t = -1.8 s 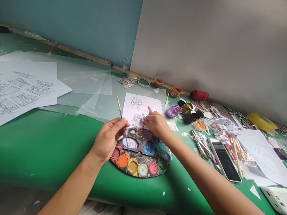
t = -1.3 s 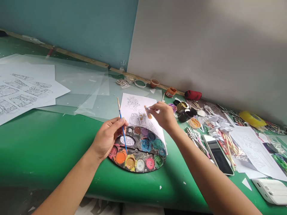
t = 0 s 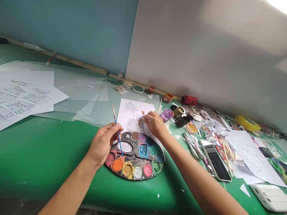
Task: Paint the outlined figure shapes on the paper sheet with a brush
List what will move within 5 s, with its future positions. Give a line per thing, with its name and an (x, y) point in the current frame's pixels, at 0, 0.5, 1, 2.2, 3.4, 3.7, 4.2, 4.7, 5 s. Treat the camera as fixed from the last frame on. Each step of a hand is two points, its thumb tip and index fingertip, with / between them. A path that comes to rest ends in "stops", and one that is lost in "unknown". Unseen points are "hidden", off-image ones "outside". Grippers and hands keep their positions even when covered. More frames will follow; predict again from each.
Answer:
blue paintbrush: (117, 131) (119, 129) (119, 131) (115, 130) (170, 142) (192, 143) (171, 117) (171, 132) (172, 136)
crumpled white tissue: (141, 121) (142, 123) (151, 114) (172, 143) (186, 130) stops
left hand: (125, 125)/(122, 131) (126, 125)/(123, 132) (128, 126)/(124, 132) (119, 121)/(115, 127) (174, 134)/(169, 137) (154, 121)/(149, 131) (136, 106)/(136, 110) (133, 135)/(137, 114) (130, 136)/(136, 116)
right hand: (144, 118)/(141, 122) (143, 120)/(142, 124) (151, 114)/(148, 116) (189, 143)/(181, 140) (173, 154)/(167, 151) (203, 142)/(199, 143) (182, 118)/(175, 121) (175, 120)/(171, 133) (176, 121)/(169, 137)

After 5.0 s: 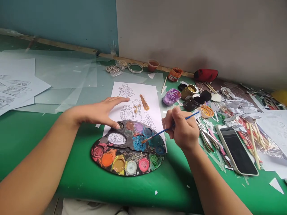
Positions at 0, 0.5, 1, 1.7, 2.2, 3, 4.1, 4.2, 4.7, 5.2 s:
blue paintbrush: (170, 127) (167, 129) (164, 126) (144, 128) (136, 122) (140, 127) (137, 133) (141, 127) (136, 131) (137, 132)
left hand: (120, 128)/(129, 103) (118, 129)/(128, 107) (119, 127)/(127, 105) (113, 134)/(124, 105) stops
right hand: (175, 105)/(167, 128) (163, 111)/(163, 134) (168, 110)/(160, 132) (139, 120)/(139, 134) (125, 114)/(132, 129) (129, 120)/(135, 134) (126, 120)/(134, 134) stops

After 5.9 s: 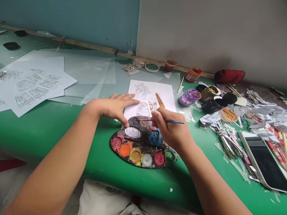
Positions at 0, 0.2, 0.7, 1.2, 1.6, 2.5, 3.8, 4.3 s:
blue paintbrush: (161, 121) (161, 122) (159, 120) (157, 123) (157, 123) (164, 123) (157, 124) (178, 111)
right hand: (149, 113)/(153, 128) (148, 113)/(152, 127) (148, 112)/(152, 126) (150, 111)/(154, 126) (147, 113)/(151, 128) (151, 112)/(153, 128) (149, 112)/(151, 127) (185, 91)/(181, 108)

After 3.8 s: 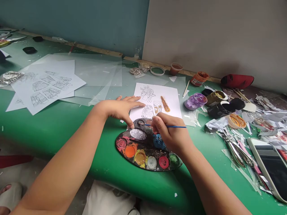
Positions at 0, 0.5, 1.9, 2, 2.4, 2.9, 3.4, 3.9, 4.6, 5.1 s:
blue paintbrush: (163, 126) (184, 114) (179, 106) stops
left hand: (132, 128)/(144, 106) (136, 119)/(143, 103) (142, 99)/(142, 99) stops
right hand: (155, 114)/(157, 129) (192, 95)/(188, 112) (173, 98)/(170, 106) (174, 98)/(170, 106) (175, 98)/(171, 105) (174, 98)/(171, 106) (175, 97)/(172, 105) (176, 97)/(173, 105) stops

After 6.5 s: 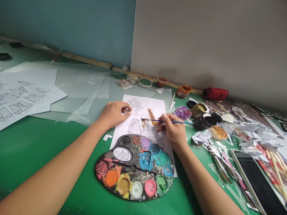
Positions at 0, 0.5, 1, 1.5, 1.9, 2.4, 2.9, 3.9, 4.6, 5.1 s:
blue paintbrush: (167, 121) (166, 120) (166, 121) (166, 121) (169, 122) (169, 122) (164, 136) (160, 142) (171, 122) (169, 125)
right hand: (161, 113)/(159, 121) (160, 113)/(158, 121) (160, 113)/(158, 121) (161, 113)/(159, 121) (162, 113)/(161, 121) (163, 114)/(161, 121) (154, 127)/(155, 140) (146, 137)/(147, 142) (163, 117)/(162, 122) (159, 119)/(158, 125)

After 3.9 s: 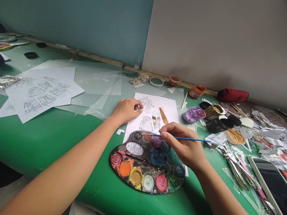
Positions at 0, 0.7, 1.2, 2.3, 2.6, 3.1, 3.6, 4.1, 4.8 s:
blue paintbrush: (175, 137) (185, 120) (182, 122) (189, 124) (187, 122) (183, 120) stops
right hand: (160, 132)/(161, 137) (176, 114)/(174, 119) (173, 116)/(171, 122) (181, 112)/(177, 124) (178, 111)/(176, 122) (178, 109)/(175, 119) stops

